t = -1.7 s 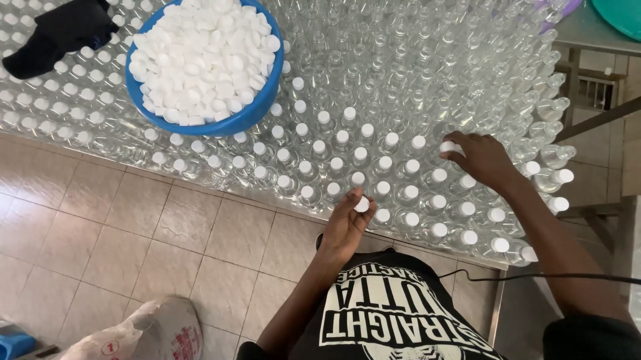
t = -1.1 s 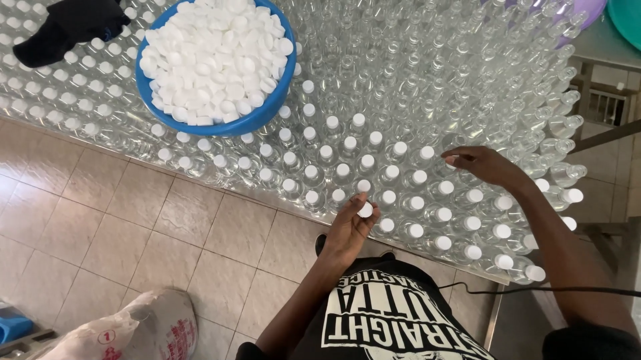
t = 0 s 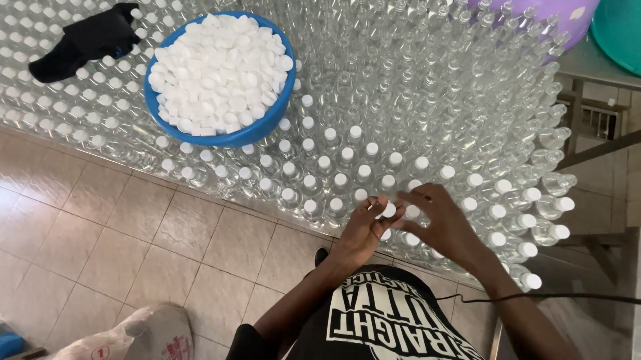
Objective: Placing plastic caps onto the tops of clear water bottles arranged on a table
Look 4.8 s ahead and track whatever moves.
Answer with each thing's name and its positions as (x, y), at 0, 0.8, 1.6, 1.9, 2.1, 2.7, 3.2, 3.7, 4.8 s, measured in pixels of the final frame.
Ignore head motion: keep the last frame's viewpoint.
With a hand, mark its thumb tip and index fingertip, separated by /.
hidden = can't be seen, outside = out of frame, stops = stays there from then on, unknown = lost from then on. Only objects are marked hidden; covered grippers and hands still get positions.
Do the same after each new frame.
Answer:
white bottle cap: (389, 209) (579, 182) (563, 179) (562, 181) (563, 180) (563, 174) stops
white bottle cap: hidden (401, 231) (410, 233) (409, 230) (410, 226) (421, 220) (455, 232) (546, 169) (547, 172)
left hand: (383, 195)/(378, 207) (390, 221)/(393, 211) (405, 223)/(400, 216) (405, 221)/(400, 215) (406, 216)/(401, 210) (405, 215)/(412, 209) (450, 234)/(439, 205) (432, 226)/(425, 205) (453, 220)/(453, 212)
right hand: (397, 226)/(398, 195) (574, 183)/(582, 174) (570, 175)/(558, 172) (565, 175)/(557, 174) (568, 175)/(559, 174) (619, 170)/(601, 177) (441, 241)/(434, 219) (525, 176)/(531, 165) (524, 161)/(520, 163)

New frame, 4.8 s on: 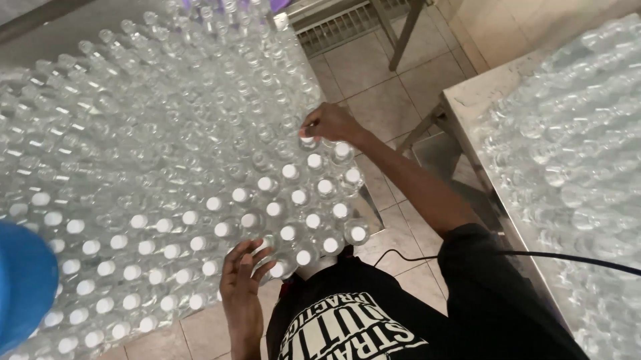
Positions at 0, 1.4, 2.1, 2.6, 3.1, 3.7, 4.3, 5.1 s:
white bottle cap: (307, 139) (262, 152) hidden hidden hidden hidden hidden hidden
left hand: (245, 258)/(249, 244) outside outside outside outside outside outside outside
right hand: (298, 133)/(301, 132) (302, 205)/(302, 193) outside outside outside outside outside outside

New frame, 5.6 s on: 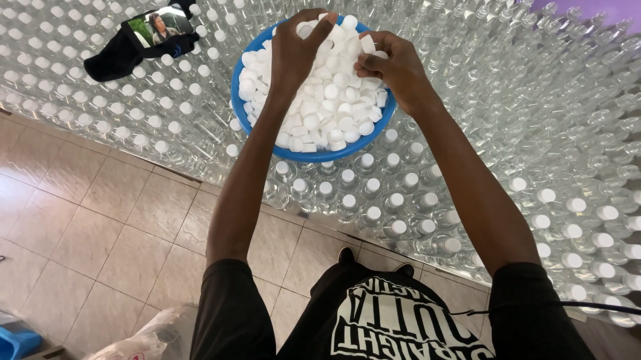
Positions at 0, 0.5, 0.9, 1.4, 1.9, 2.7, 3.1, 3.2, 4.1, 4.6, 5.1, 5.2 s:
handful of white bottle caps: (311, 30) (298, 72) (343, 128) (358, 162) (353, 176) (352, 188) (345, 196) (344, 198) (354, 192) (357, 195) stops
left hand: (334, 16)/(329, 14) (276, 48)/(305, 37) (323, 108)/(346, 99) (340, 135)/(363, 129) (336, 153)/(356, 143) (336, 165)/(352, 153) (327, 177)/(343, 164) (328, 178)/(342, 166) (336, 169)/(349, 159) (346, 170)/(355, 156) (349, 171)/(362, 157) (348, 173)/(360, 159)
right hand: (358, 59)/(357, 44) (367, 54)/(367, 42) (372, 161)/(360, 127) (371, 193)/(352, 165) (350, 206)/(340, 160) (366, 137)/(366, 112) (330, 99)/(336, 45) (331, 101)/(332, 47) (344, 76)/(338, 52) (363, 213)/(344, 183) (363, 205)/(352, 188) (362, 208)/(352, 190)

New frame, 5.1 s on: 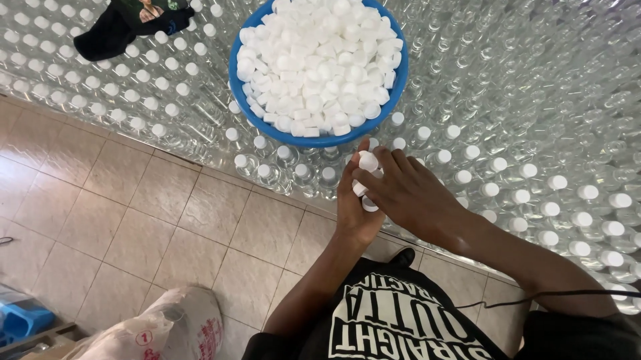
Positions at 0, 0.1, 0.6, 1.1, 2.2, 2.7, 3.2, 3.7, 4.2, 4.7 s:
handful of white bottle caps: (367, 178) (365, 179) (373, 185) (403, 198) (464, 217) (468, 213) (471, 214) (470, 228) (480, 231) (466, 225)
white bottle cap: hidden hidden hidden outside (636, 169) (618, 174) (633, 173) outside stops
white bottle cap: hidden hidden hidden hidden hidden hidden hidden hidden (560, 213) (577, 184)
left hand: (354, 156)/(367, 141) (353, 158)/(366, 143) (361, 158)/(373, 148) (395, 174)/(405, 164) (455, 195)/(461, 182) (464, 189)/(470, 179) (466, 189)/(474, 180) (473, 198)/(482, 192) (486, 204)/(490, 200) (469, 200)/(471, 192)
right hand: (368, 192)/(357, 174) (367, 195)/(358, 176) (439, 182)/(414, 169) outside (621, 164)/(605, 166) (614, 166)/(602, 167) (621, 168)/(627, 163) (501, 229)/(493, 202) (523, 216)/(519, 210) (604, 175)/(609, 159)

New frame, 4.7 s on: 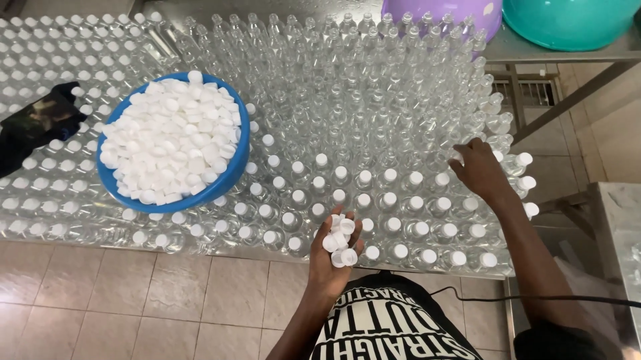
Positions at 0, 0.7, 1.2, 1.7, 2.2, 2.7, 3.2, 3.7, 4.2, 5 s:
handful of white bottle caps: (340, 240) (336, 242) (339, 240) (340, 240) (343, 233) (346, 242) (342, 238) (337, 237) (343, 236) (328, 227)
white bottle cap: (404, 181) (443, 153) (443, 157) (443, 158) (437, 155) stops
left hand: (329, 218)/(341, 209) (324, 221)/(334, 209) (327, 219)/(337, 206) (329, 218)/(339, 207) (333, 209)/(346, 200) (340, 211)/(355, 206) (331, 216)/(345, 207) (326, 217)/(339, 207) (331, 215)/(343, 207) (317, 205)/(327, 196)
right hand: (451, 162)/(453, 148) (438, 158)/(437, 146) (442, 154)/(436, 154) (440, 153)/(436, 152) (372, 223)/(365, 206) (348, 242)/(341, 226) (414, 162)/(414, 148) (412, 151)/(411, 150) (414, 154)/(414, 151) (364, 232)/(358, 207)

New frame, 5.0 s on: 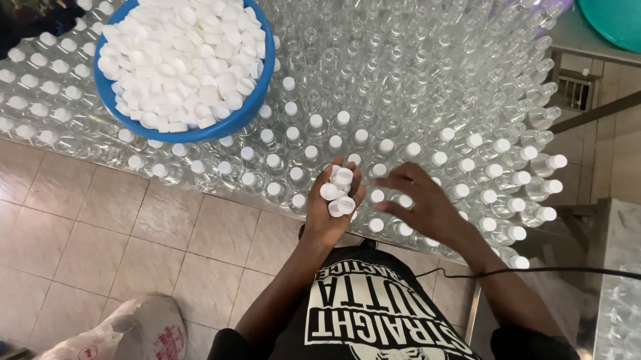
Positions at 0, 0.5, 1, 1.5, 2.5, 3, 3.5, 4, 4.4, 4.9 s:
handful of white bottle caps: (338, 191) (340, 200) (335, 201) (328, 198) (333, 190) (335, 196) (339, 196) (327, 199) (324, 200) (321, 204)
white bottle cap: hidden (355, 209) (429, 126) (422, 121) (419, 123) (421, 124) (421, 124) hidden hidden hidden
white bottle cap: hidden hidden hidden hidden hidden hidden (361, 179) (413, 138) (410, 113) (396, 119)
left hand: (331, 166)/(343, 159) (339, 175)/(349, 166) (329, 178)/(342, 170) (322, 179)/(334, 169) (328, 168)/(340, 160) (333, 177)/(342, 167) (337, 175)/(344, 166) (322, 178)/(332, 169) (318, 180)/(327, 171) (316, 183)/(326, 174)
right hand: (376, 205)/(376, 178) (357, 218)/(350, 208) (432, 118)/(426, 114) (420, 117)/(419, 120) (418, 121)/(423, 113) (332, 208)/(331, 182) (370, 177)/(361, 169) (409, 136)/(409, 127) (400, 122)/(399, 108) (391, 131)/(392, 114)

